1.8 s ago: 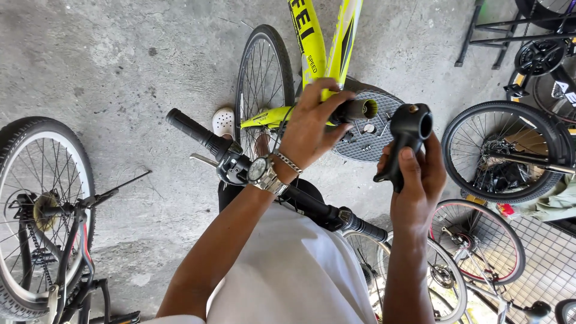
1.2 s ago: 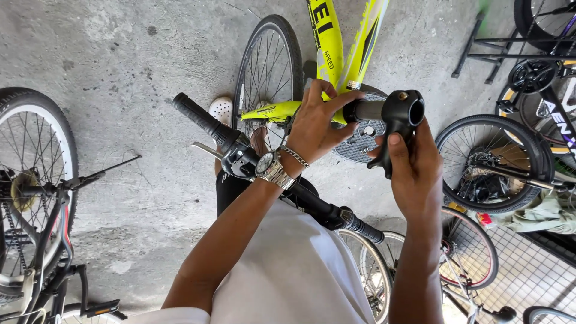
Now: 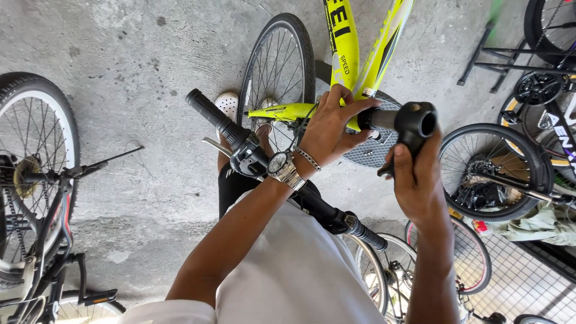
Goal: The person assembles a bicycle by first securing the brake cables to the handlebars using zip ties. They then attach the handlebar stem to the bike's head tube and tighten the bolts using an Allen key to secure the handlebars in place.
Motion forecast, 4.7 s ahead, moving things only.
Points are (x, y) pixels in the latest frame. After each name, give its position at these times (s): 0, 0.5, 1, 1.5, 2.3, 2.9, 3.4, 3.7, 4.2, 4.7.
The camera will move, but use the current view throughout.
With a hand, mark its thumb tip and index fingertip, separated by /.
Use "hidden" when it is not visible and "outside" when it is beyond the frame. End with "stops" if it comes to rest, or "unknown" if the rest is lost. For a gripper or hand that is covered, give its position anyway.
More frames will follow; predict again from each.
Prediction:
black handlebar stem: (409, 137) (376, 137) (379, 138) (378, 143) (379, 142) (379, 142) (379, 142) (379, 142) (379, 142) (389, 137)
neon yellow bicycle: (362, 61) (359, 64) (368, 54) stops
black headset spacer ring: hidden hidden hidden (362, 146) (436, 154) (419, 127) (419, 127) (417, 124) (408, 121) hidden
black headset spacer ring: hidden hidden hidden hidden hidden (349, 160) (330, 151) (325, 149) (335, 154) (410, 122)
left hand: (367, 132)/(376, 103) (362, 132)/(374, 101) (355, 132)/(360, 113) (364, 157)/(366, 129) (377, 172)/(369, 142) (363, 174)/(369, 137) (344, 162)/(344, 126) (340, 159)/(337, 124) (346, 166)/(346, 142) (402, 135)/(441, 88)
right hand: (402, 143)/(414, 115) (380, 143)/(378, 127) (404, 155)/(386, 136) (415, 165)/(399, 144) (424, 163)/(449, 143) (406, 135)/(428, 107) (408, 133)/(432, 110) (407, 132)/(429, 108) (391, 129)/(420, 128) (432, 145)/(432, 130)

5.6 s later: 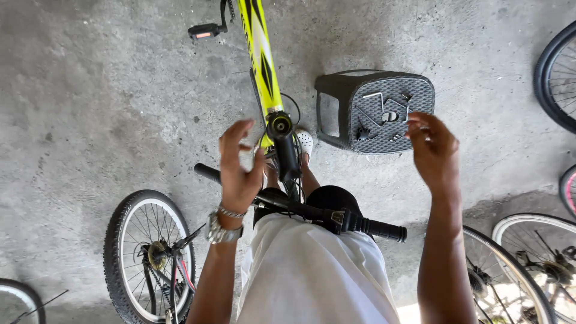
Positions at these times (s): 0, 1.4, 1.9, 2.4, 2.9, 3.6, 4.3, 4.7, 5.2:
black handlebar with grips and levers: (297, 208) (297, 205) (301, 190) (307, 184) (285, 196) (314, 205) (304, 196) stops
left hand: (261, 146)/(251, 120) (247, 170)/(242, 176) (250, 184)/(241, 192) (247, 192)/(241, 202) (213, 195)/(213, 200) (234, 211)/(236, 210) (239, 188)/(238, 190) (218, 197)/(220, 201) (224, 212)/(229, 213)
right hand: (416, 128)/(411, 115) (324, 214)/(330, 207) (344, 171)/(350, 177) (347, 151)/(362, 160) (334, 167)/(346, 182) (381, 170)/(384, 192) (349, 167)/(357, 185) (337, 168)/(345, 180) (333, 176)/(341, 187)

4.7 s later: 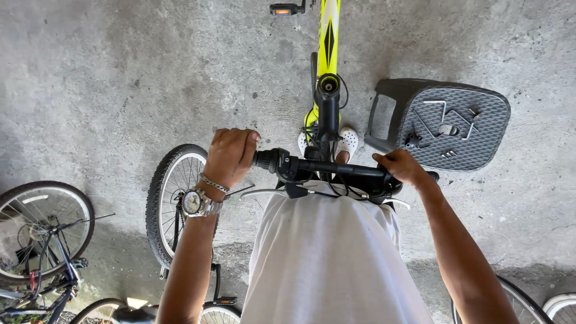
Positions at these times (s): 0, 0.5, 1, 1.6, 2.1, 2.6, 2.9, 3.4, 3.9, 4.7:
black handlebar with grips and levers: (331, 167) (332, 166) (331, 166) (316, 174) (300, 172) (296, 175) (298, 174) (297, 176) (295, 175) (306, 177)
left hand: (256, 136)/(257, 144) (258, 147)/(261, 153) (258, 146)/(261, 153) (255, 161)/(246, 154) (240, 158)/(237, 147) (239, 157)/(237, 144) (238, 158)/(236, 145) (238, 157)/(237, 144) (242, 158)/(241, 144) (241, 154)/(241, 142)
right hand: (375, 157)/(379, 172) (368, 161)/(373, 176) (370, 160)/(375, 175) (374, 165)/(378, 181) (367, 169)/(368, 174) (361, 178)/(363, 180) (364, 176)/(366, 179) (360, 178)/(364, 182) (369, 177)/(374, 176) (425, 203)/(422, 200)

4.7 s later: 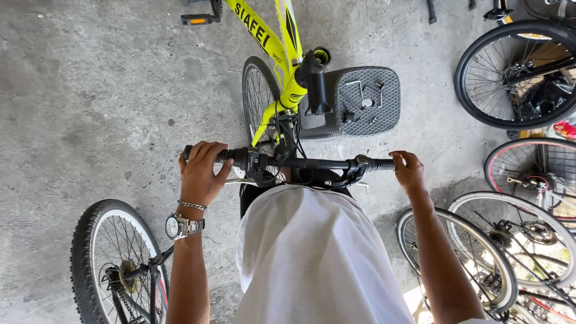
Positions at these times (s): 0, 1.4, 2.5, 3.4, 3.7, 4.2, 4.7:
black handlebar stem: (316, 86) (316, 86) (322, 81) (323, 82) (323, 82) (324, 75) (300, 88)
neon yellow bicycle: (281, 36) (281, 36) (276, 27) (281, 24) (281, 20) (284, 16) (265, 28)
left hand: (231, 161)/(226, 148) (238, 158)/(235, 149) (300, 18)/(336, 44) (292, 32)/(314, 29) (290, 30)/(295, 26) (349, 46)/(308, 30) (328, 77)/(297, 47)
right hand: (395, 151)/(390, 152) (370, 124)/(364, 121) (321, 110)/(329, 73) (349, 91)/(342, 78) (349, 92)/(341, 84) (360, 104)/(353, 101) (369, 96)/(368, 103)

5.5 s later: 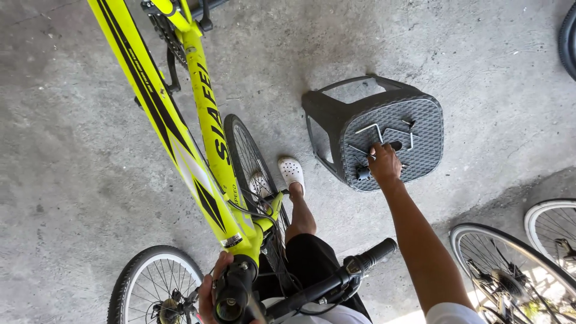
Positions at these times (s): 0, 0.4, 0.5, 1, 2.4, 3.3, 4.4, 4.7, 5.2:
black handlebar stem: (236, 293) (242, 297) (242, 299) (243, 302) (228, 297) (242, 301) (240, 322) (249, 314) (245, 311)
neon yellow bicycle: (198, 167) (196, 174) (196, 175) (201, 177) (194, 168) (192, 173) (177, 186) (193, 185) (189, 190)
long dark Allen key: (362, 150) (354, 184) (314, 196) (271, 258) (358, 149) stops
silver Allen key: (372, 127) (372, 127) (372, 127) (372, 127) (372, 127) (386, 128) (285, 273) (288, 256) (266, 263)
left hand: (251, 320)/(205, 280) (256, 320)/(208, 275) (255, 322)/(211, 274) outside/(212, 279) (232, 284)/(200, 284) outside/(210, 280) outside/(205, 284) outside/(192, 282) outside/(211, 282)
right hand: (367, 158)/(371, 149) (351, 181)/(345, 181) (337, 203)/(328, 202) (293, 252)/(287, 246) (368, 155)/(362, 150) (384, 137)/(381, 137) (299, 269)/(303, 277) (301, 258)/(289, 247) (284, 259)/(271, 258)

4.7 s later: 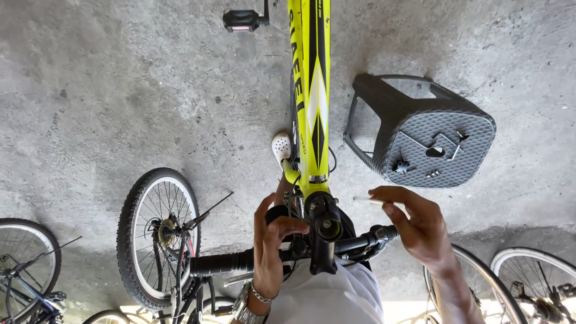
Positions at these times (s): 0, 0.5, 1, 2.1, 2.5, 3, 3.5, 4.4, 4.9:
black handlebar stem: (323, 236) (324, 232) (324, 231) (326, 237) (326, 237) (326, 237) (326, 237) (317, 225) (313, 226)
neon yellow bicycle: (315, 112) (315, 115) (316, 111) (321, 107) (321, 107) (321, 107) (321, 107) (304, 109) (302, 108)
silver Allen key: (371, 201) (356, 199) (358, 200) (365, 199) (374, 198) (369, 196) (361, 195) (351, 197) (346, 199)
left hand: (273, 227)/(275, 196) (326, 248)/(297, 200) (329, 245)/(308, 197) (318, 243)/(312, 193) (351, 195)/(347, 190) (354, 200)/(348, 201) (310, 222)/(296, 198) (329, 247)/(299, 194) (326, 247)/(295, 195)
right hand: (387, 205)/(375, 194) (374, 200)/(365, 196) (376, 201)/(367, 195) (370, 196)/(348, 185) (374, 195)/(345, 164) (403, 186)/(399, 168) (378, 198)/(372, 185) (371, 195)/(371, 163) (367, 202)/(355, 188)

